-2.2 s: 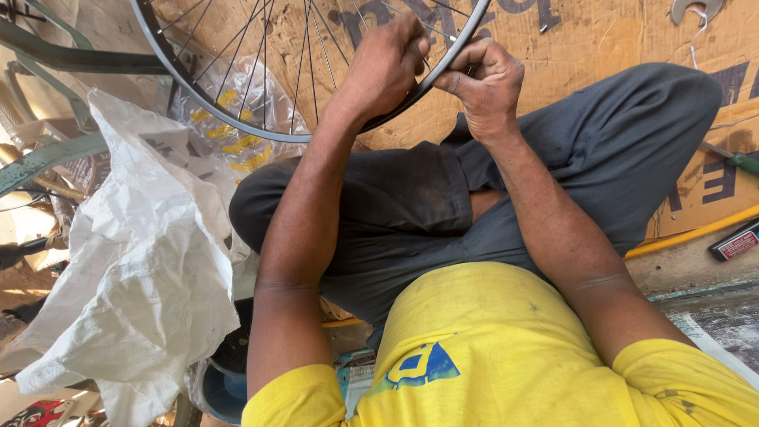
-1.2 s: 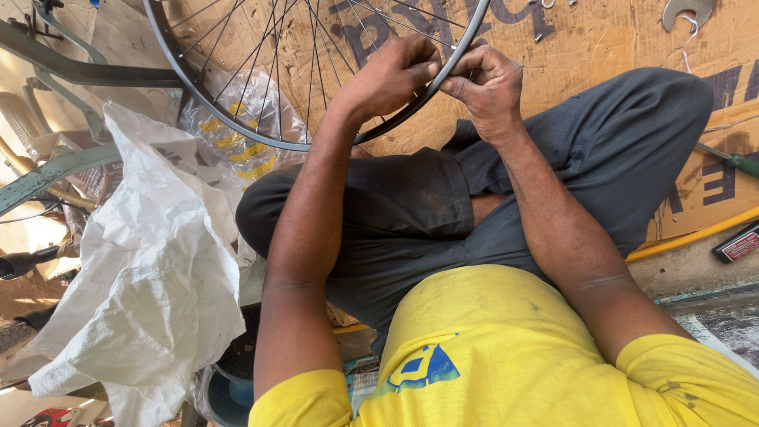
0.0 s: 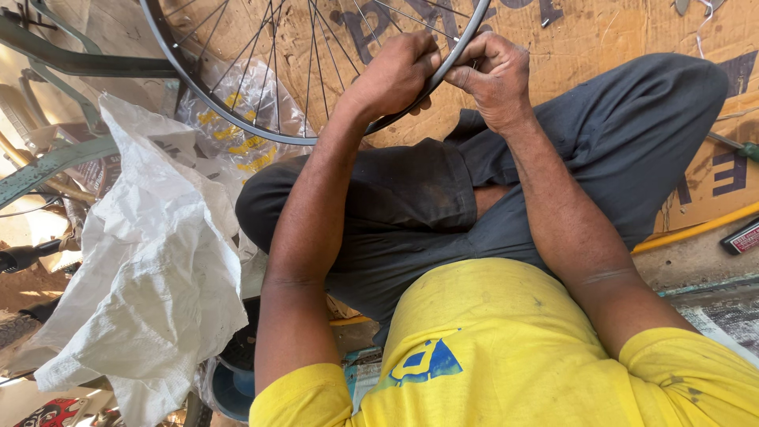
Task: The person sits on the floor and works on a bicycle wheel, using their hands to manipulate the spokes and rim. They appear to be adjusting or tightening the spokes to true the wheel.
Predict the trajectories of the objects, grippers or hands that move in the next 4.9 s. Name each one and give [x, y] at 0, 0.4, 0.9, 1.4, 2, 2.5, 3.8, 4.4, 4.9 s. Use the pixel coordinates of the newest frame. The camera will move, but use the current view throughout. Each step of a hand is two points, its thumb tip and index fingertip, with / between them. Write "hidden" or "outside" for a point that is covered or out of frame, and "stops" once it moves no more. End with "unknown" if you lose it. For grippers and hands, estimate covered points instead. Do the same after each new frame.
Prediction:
spoked bicycle wheel: [308, 30] [316, 34] [349, 24] [331, 29] [333, 28] [329, 36] stops
small silver spoke nipple: hidden [533, 42] [508, 41] [512, 34] [462, 85] hidden hidden hidden hidden
left hand: [442, 51]/[434, 63] [445, 51]/[429, 70] [410, 77]/[393, 65] [435, 75]/[429, 75] [443, 54]/[447, 65] [450, 51]/[447, 63] [449, 54]/[449, 64] [446, 59]/[433, 72] [439, 64]/[430, 77]
right hand: [444, 68]/[455, 62] [535, 22]/[530, 13] [524, 22]/[514, 19] [527, 15]/[518, 13] [468, 86]/[466, 81] [453, 74]/[463, 79] [450, 74]/[474, 68] [444, 85]/[456, 78] [445, 84]/[456, 79]

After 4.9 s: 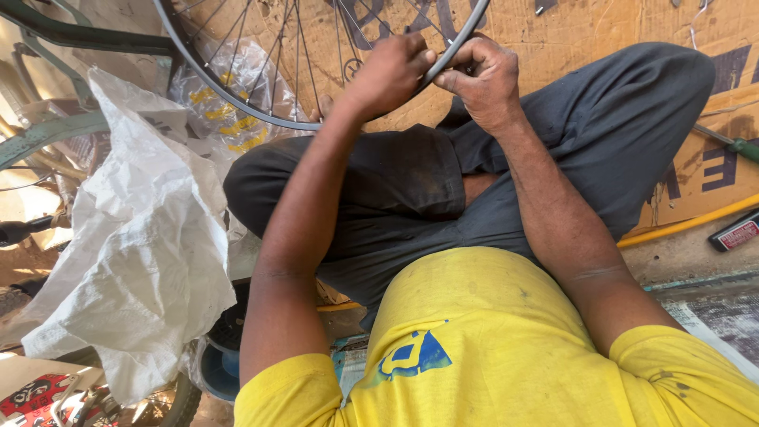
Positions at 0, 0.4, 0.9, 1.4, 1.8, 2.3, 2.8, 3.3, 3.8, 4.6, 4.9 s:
spoked bicycle wheel: [315, 20] [319, 21] [321, 21] [314, 6] [317, 18] [311, 7] [313, 3] [318, 11] [316, 16] stops
small silver spoke nipple: hidden hidden hidden hidden [524, 12] hidden hidden hidden hidden [427, 80] hidden
left hand: [430, 54]/[421, 68] [440, 49]/[423, 66] [436, 54]/[428, 63] [439, 51]/[422, 67] [415, 76]/[397, 90] outside outside [406, 44]/[404, 53] [420, 29]/[417, 33] [427, 37]/[425, 42] [428, 32]/[423, 33]
right hand: [436, 75]/[447, 70] [436, 72]/[447, 68] [442, 68]/[450, 66] [437, 69]/[446, 69] [526, 20]/[519, 3] [487, 15]/[488, 9] [489, 9]/[492, 11] [490, 9]/[489, 8] [457, 69]/[452, 60] [426, 72]/[438, 77] [429, 69]/[449, 62]

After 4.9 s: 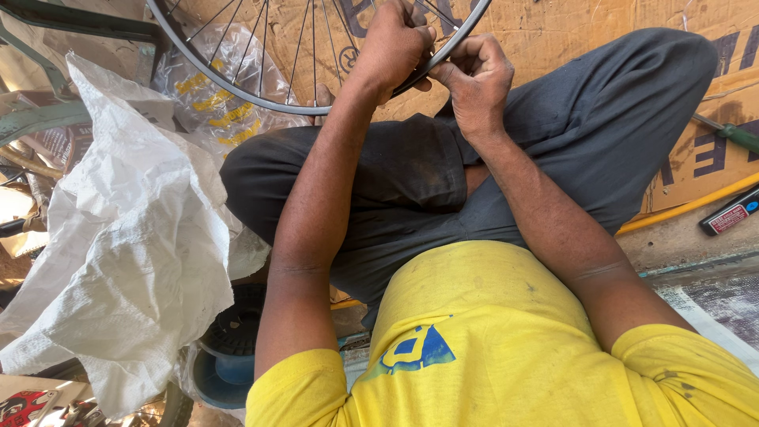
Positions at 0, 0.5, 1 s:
left hand: [430, 24]/[425, 25] [442, 36]/[433, 44] [444, 40]/[431, 51]

